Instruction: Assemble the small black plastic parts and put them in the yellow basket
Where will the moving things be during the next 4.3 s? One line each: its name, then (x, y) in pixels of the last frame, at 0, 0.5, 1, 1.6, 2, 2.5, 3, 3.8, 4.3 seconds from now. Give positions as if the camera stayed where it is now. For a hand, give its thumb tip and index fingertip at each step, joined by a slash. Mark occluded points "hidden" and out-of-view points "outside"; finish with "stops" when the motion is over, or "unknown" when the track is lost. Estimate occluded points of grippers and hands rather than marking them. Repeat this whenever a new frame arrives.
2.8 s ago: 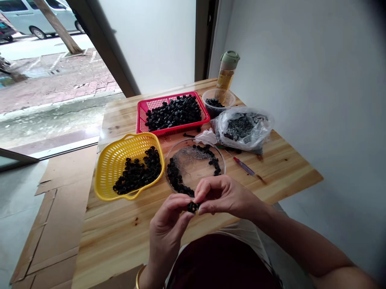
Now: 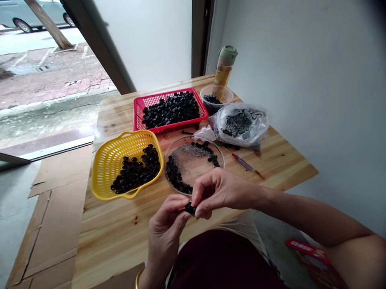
small black plastic assembly: (191, 209) (187, 209) (186, 210) (187, 210) (184, 210) (184, 210) (182, 201) (181, 199) (187, 209)
left hand: (188, 212)/(187, 205) (184, 213)/(182, 204) (184, 213)/(183, 207) (184, 216)/(184, 210) (181, 216)/(181, 212) (181, 217)/(181, 212) (179, 208)/(181, 201) (181, 210)/(180, 198) (189, 219)/(183, 206)
right hand: (195, 222)/(195, 208) (189, 219)/(193, 206) (187, 221)/(191, 210) (188, 220)/(188, 205) (187, 219)/(182, 207) (187, 215)/(182, 206) (183, 207)/(178, 198) (181, 204)/(178, 199) (188, 219)/(182, 211)

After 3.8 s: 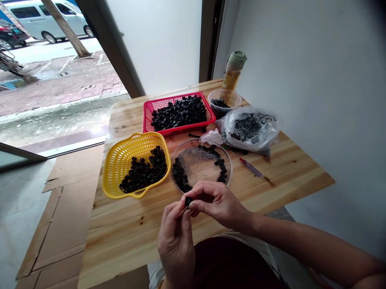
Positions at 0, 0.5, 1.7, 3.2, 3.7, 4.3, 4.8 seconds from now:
small black plastic assembly: (189, 201) (195, 211) (211, 165) hidden hidden hidden hidden
small black plastic disc: hidden hidden hidden (214, 156) (233, 156) (226, 174) (211, 180)
left hand: (188, 212)/(188, 201) (196, 222)/(190, 208) (178, 206)/(172, 188) (194, 164)/(196, 165) (197, 162)/(199, 165) (225, 175)/(225, 177) (207, 180)/(209, 181)
right hand: (188, 206)/(185, 201) (196, 221)/(190, 213) (208, 169)/(205, 163) (214, 159)/(211, 159) (236, 161)/(231, 155) (226, 183)/(224, 173) (211, 189)/(210, 179)

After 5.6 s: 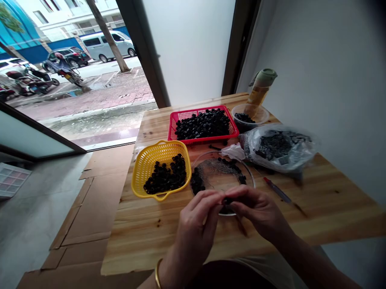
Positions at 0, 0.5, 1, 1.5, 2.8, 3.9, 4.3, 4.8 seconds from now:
small black plastic disc: (226, 201) (228, 191) (220, 198) (231, 195) (228, 206) (227, 214) (224, 212) (223, 215)
small black plastic cap: hidden hidden (210, 197) (219, 196) (219, 206) (224, 213) (221, 212) (221, 215)
left hand: (213, 202)/(221, 193) (164, 171)/(164, 172) (211, 199)/(217, 196) (218, 200)/(219, 193) (223, 210)/(221, 204) (224, 217)/(221, 210) (220, 215)/(219, 208) (221, 219)/(219, 212)
right hand: (229, 204)/(227, 198) (230, 192)/(225, 189) (222, 201)/(218, 194) (235, 197)/(229, 191) (228, 210)/(222, 205) (233, 219)/(227, 212) (232, 217)/(227, 210) (229, 223)/(223, 216)

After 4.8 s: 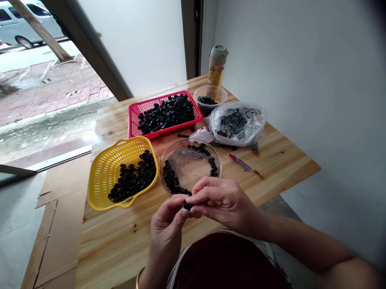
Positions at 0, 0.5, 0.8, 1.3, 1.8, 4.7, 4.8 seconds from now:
small black plastic disc: (188, 206) (195, 214) (195, 213) (195, 210) (194, 213) hidden hidden
small black plastic cap: (186, 206) (195, 214) (195, 213) (195, 210) (194, 213) hidden hidden
left hand: (188, 209)/(186, 203) (193, 218)/(197, 209) (192, 217)/(197, 208) (192, 212)/(197, 202) (193, 215)/(196, 205) (201, 175)/(204, 176) (197, 174)/(199, 177)
right hand: (192, 212)/(186, 207) (201, 230)/(193, 209) (198, 225)/(196, 213) (198, 218)/(193, 210) (195, 223)/(194, 214) (201, 150)/(199, 154) (209, 158)/(207, 160)

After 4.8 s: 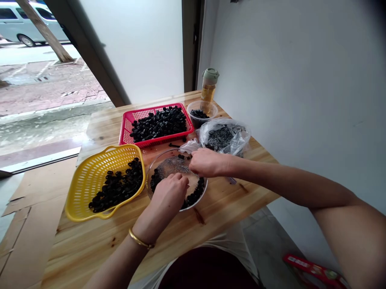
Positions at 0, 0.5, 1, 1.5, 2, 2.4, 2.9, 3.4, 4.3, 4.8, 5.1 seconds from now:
small black plastic disc: hidden hidden hidden (196, 168) (201, 169) (195, 180) (190, 185) (187, 192) (185, 191) (183, 194) (182, 197)
left hand: (184, 185)/(186, 188) (193, 199)/(196, 205) (170, 185)/(174, 186) (181, 177)/(186, 176) (180, 180)/(182, 183) (185, 181)/(183, 182) (180, 193)/(180, 185) (183, 195)/(183, 192) (139, 183)/(142, 177) (123, 184)/(127, 182) (123, 181)/(126, 177)
right hand: (197, 170)/(195, 171) (189, 170)/(188, 168) (194, 191)/(191, 191) (198, 169)/(196, 167) (202, 172)/(201, 168) (197, 182)/(192, 177) (193, 187)/(190, 183) (189, 195)/(186, 189) (184, 192)/(183, 188) (183, 193)/(182, 192) (183, 197)/(180, 194)

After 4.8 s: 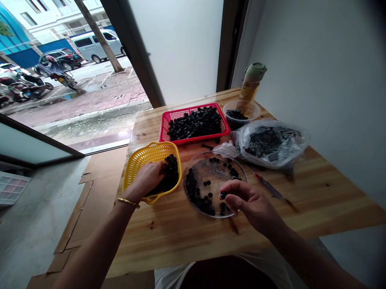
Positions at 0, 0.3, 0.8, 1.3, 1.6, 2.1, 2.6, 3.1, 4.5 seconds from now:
small black plastic disc: (223, 196) (223, 200) (219, 198) (222, 199) (219, 199) (220, 200) (215, 199) (211, 203) (210, 205)
small black plastic cap: hidden (164, 167) (207, 192) (210, 198) (207, 198) (213, 200) (210, 200) (209, 202) (209, 205)
left hand: (162, 175)/(164, 174) (163, 173)/(165, 169) (210, 196)/(208, 187) (212, 205)/(212, 192) (208, 203)/(211, 194) (212, 204)/(212, 196) (209, 205)/(209, 196) (208, 206)/(209, 200) (208, 208)/(208, 201)
right hand: (225, 196)/(220, 194) (224, 200)/(219, 196) (220, 203)/(217, 197) (225, 199)/(221, 196) (222, 200)/(217, 195) (221, 204)/(220, 196) (216, 205)/(214, 201) (213, 209)/(211, 206) (216, 210)/(210, 207)

